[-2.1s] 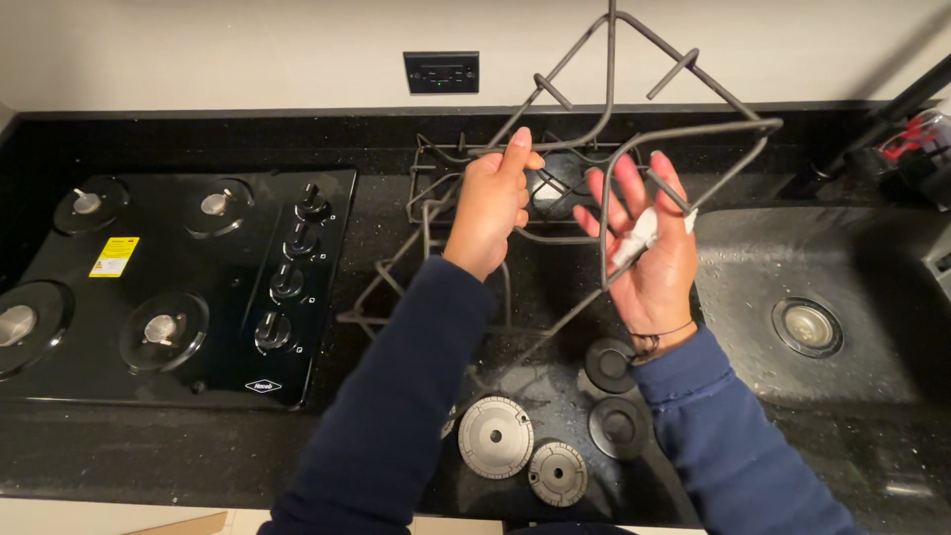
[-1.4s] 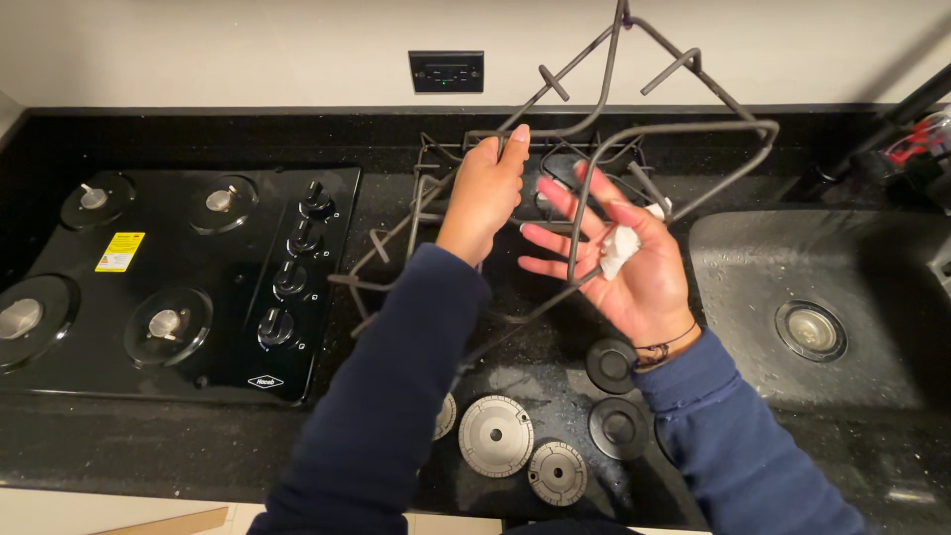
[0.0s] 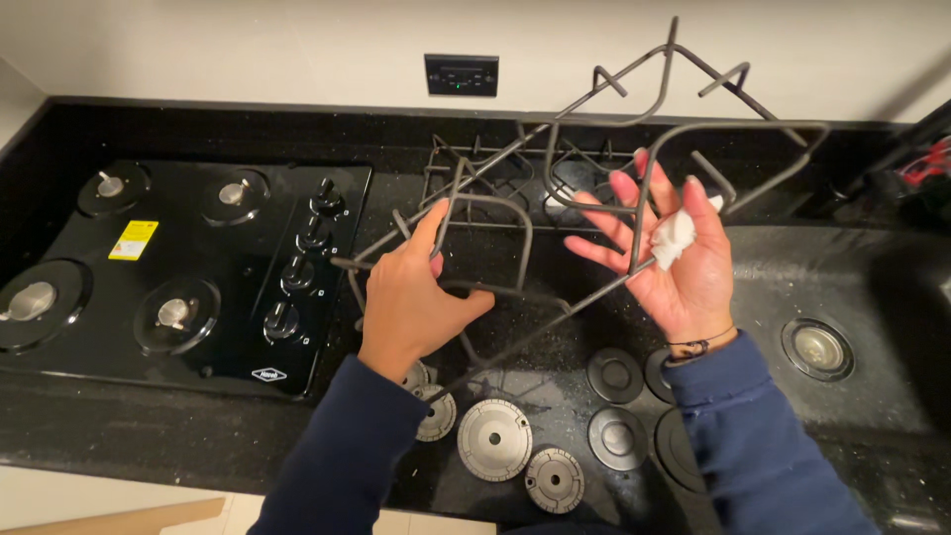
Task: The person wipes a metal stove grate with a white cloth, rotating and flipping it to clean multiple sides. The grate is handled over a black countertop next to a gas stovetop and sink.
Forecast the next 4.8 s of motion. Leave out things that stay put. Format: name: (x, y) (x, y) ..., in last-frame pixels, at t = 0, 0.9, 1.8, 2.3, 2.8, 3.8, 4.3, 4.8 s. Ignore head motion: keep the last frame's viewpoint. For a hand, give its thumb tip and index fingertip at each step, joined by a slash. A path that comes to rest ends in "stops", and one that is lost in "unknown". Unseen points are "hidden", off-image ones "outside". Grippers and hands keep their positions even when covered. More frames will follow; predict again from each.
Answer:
dark metal wire stove grate: (568, 208) (566, 203) (565, 182) (578, 190) (569, 160) (590, 265) (553, 256) (578, 225)
white cloth: (675, 236) (735, 175) (641, 211) (701, 161) (583, 263) (658, 264) (496, 375) (590, 288)
left hand: (484, 293)/(445, 202) (484, 294)/(452, 211) (507, 271)/(458, 200) (515, 275)/(472, 205) (524, 243)/(470, 183) (530, 311)/(494, 255) (498, 289)/(469, 235) (517, 281)/(486, 226)
right hand: (690, 183)/(639, 161) (828, 169)/(769, 146) (664, 199)/(652, 177) (741, 139)/(729, 123) (601, 256)/(590, 234) (687, 250)/(675, 236) (518, 366)/(511, 357) (613, 283)/(605, 260)

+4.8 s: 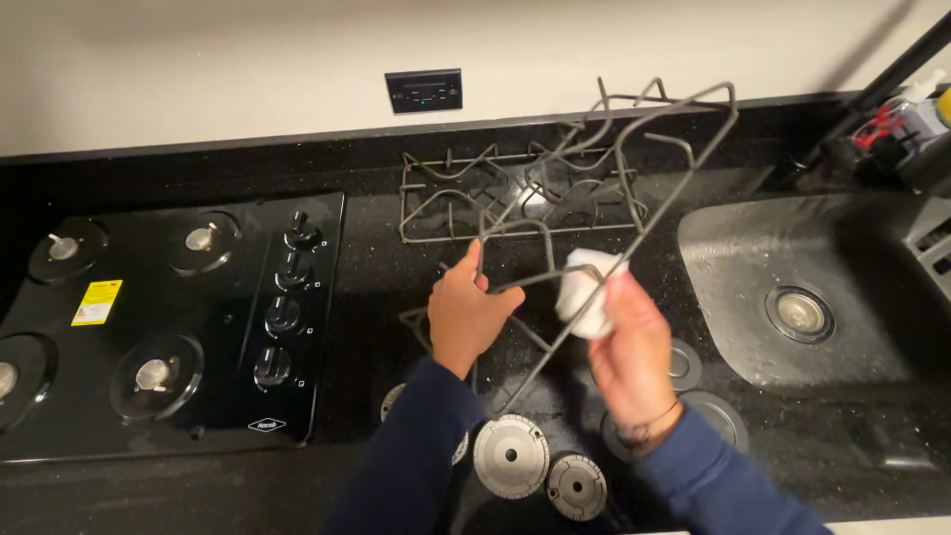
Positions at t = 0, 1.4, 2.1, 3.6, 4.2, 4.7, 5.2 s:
dark metal wire stove grate: (568, 230) (516, 185) (483, 185) (455, 194) (421, 180) (444, 198) (465, 250)
white cloth: (588, 291) (517, 337) (570, 301) (545, 285) (635, 191) (534, 208) (475, 291)
left hand: (516, 295)/(475, 241) (497, 258)/(474, 243) (501, 249)/(479, 254) (483, 233)/(481, 250) (480, 246)/(456, 257) (467, 284)/(434, 277) (455, 330)/(428, 308)
right hand: (611, 284)/(598, 261) (533, 319)/(531, 304) (590, 283)/(595, 267) (560, 299)/(574, 280) (646, 203)/(663, 179) (533, 193)/(534, 180) (488, 321)/(478, 311)

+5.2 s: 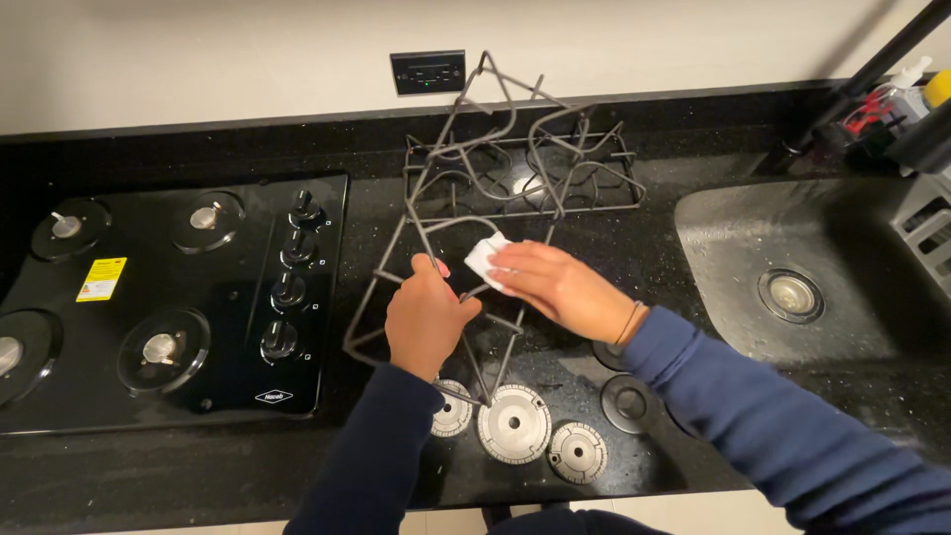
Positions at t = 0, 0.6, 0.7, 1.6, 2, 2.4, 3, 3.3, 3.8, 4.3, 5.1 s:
dark metal wire stove grate: (475, 223) (490, 218) (490, 217) (508, 250) (502, 246) (508, 241) (502, 236) (518, 259) (498, 279) (503, 269) (489, 274)
white cloth: (487, 259) (503, 275) (480, 278) (482, 238) (513, 256) (500, 246) (518, 251) (495, 257) (578, 201) (529, 220) (527, 250)
left hand: (465, 302)/(439, 279) (473, 303)/(453, 277) (484, 295)/(451, 274) (478, 315)/(464, 287) (475, 315)/(460, 287) (483, 315)/(466, 286) (477, 306)/(463, 281) (489, 327)/(474, 303) (480, 343)/(460, 305) (486, 343)/(460, 292) (468, 336)/(447, 300)
right hand: (500, 287)/(490, 278) (528, 293)/(506, 283) (504, 291)/(479, 295) (484, 242)/(473, 229) (515, 252)/(507, 244) (501, 242)/(493, 236) (519, 240)/(520, 228) (493, 258)/(479, 254) (569, 191)/(573, 187) (537, 200)/(550, 207) (522, 263)/(521, 263)

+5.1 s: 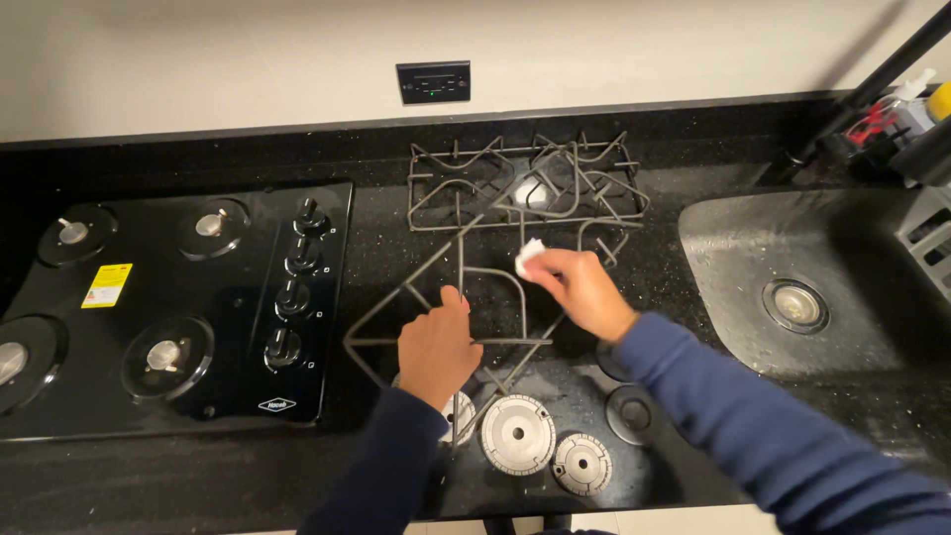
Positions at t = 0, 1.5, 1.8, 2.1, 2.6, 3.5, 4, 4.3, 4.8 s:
dark metal wire stove grate: (490, 282) (488, 305) (477, 300) (482, 302) (463, 295) (469, 288) (474, 290) (477, 285) (477, 253)
white cloth: (529, 259) (502, 236) (530, 243) (507, 236) (599, 211) (578, 220) (575, 227) (588, 207) (555, 212)
left hand: (469, 344)/(448, 308) (443, 370)/(444, 341) (433, 369)/(433, 339) (440, 368)/(440, 336) (414, 364)/(416, 336) (417, 367)/(423, 335) (421, 358)/(425, 332) (432, 358)/(429, 333) (442, 329)/(437, 301)
right hand: (524, 272)/(523, 271) (507, 242)/(506, 240) (532, 240)/(525, 236) (505, 235)/(501, 232) (610, 212)/(607, 205) (582, 207)/(585, 202) (584, 215)/(580, 213) (602, 193)/(602, 189) (573, 192)/(567, 194)

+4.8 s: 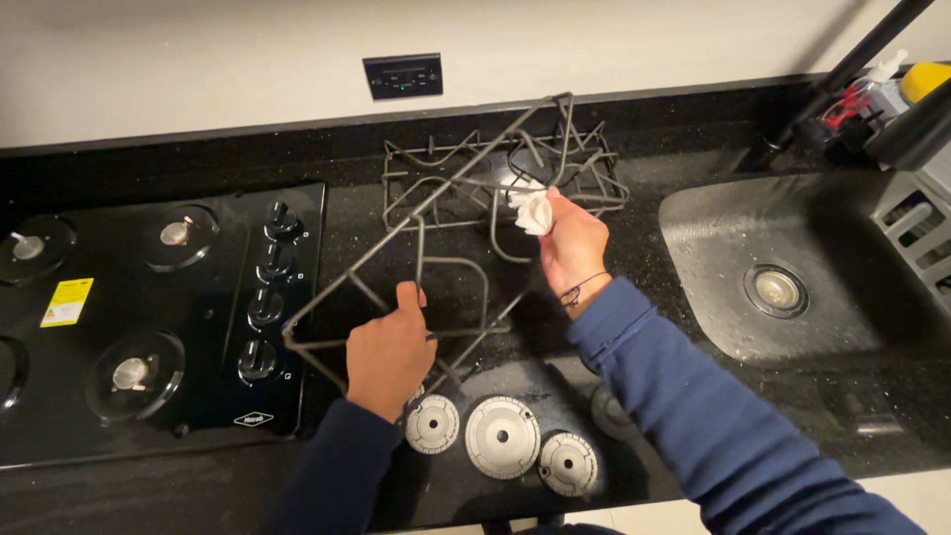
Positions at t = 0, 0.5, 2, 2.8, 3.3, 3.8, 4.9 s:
dark metal wire stove grate: (453, 256) (419, 257) (434, 291) (409, 293) (409, 288) (412, 294) (433, 252)
white cloth: (532, 210) (581, 209) (531, 259) (552, 233) (550, 230) (553, 242) (570, 221)
left hand: (420, 335)/(413, 307) (384, 333)/(374, 307) (398, 370)/(396, 344) (363, 370)/(356, 340) (360, 372)/(355, 335) (369, 379)/(362, 343) (385, 336)/(380, 307)
right hand: (550, 188)/(544, 191) (590, 205)/(593, 199) (543, 247)/(549, 248) (557, 247)/(542, 229) (559, 241)/(546, 218) (562, 248)/(547, 229) (572, 227)/(579, 212)

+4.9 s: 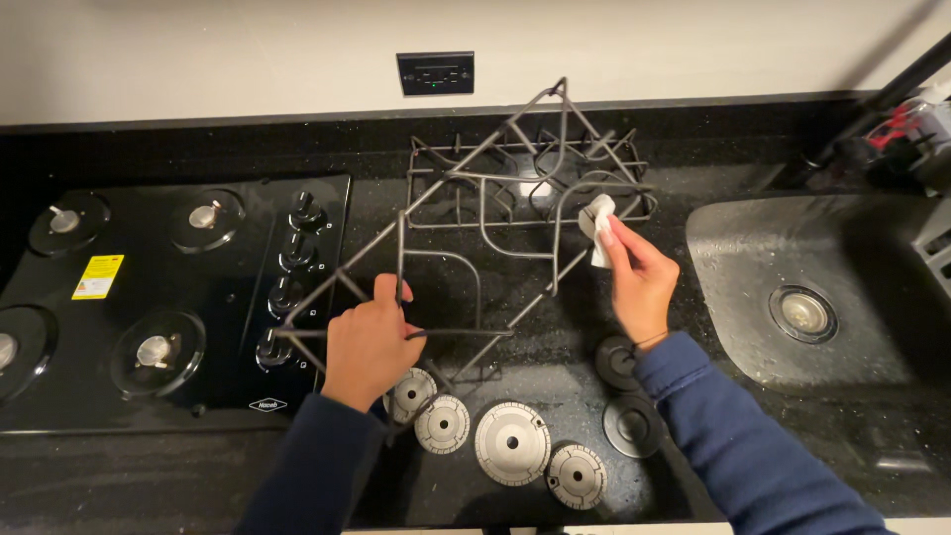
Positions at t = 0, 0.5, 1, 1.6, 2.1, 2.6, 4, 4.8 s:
dark metal wire stove grate: (458, 250) (466, 265) (470, 272) (463, 254) (460, 255) (455, 290) (440, 311) (437, 305)
white cloth: (599, 227) (591, 244) (623, 237) (594, 226) (595, 227) (596, 271) (589, 255) (578, 249)
left hand: (404, 330)/(402, 301) (414, 346)/(414, 317) (419, 349)/(416, 317) (422, 345)/(414, 313) (422, 343)/(413, 319) (404, 367)/(404, 332) (385, 379)/(385, 346) (386, 378)/(383, 350)
right hand: (600, 233)/(608, 219) (594, 248)/(600, 229) (661, 241)/(666, 227) (598, 226)/(601, 210) (601, 228)/(605, 211) (599, 281)/(601, 258) (588, 248)/(609, 266) (581, 239)/(589, 240)

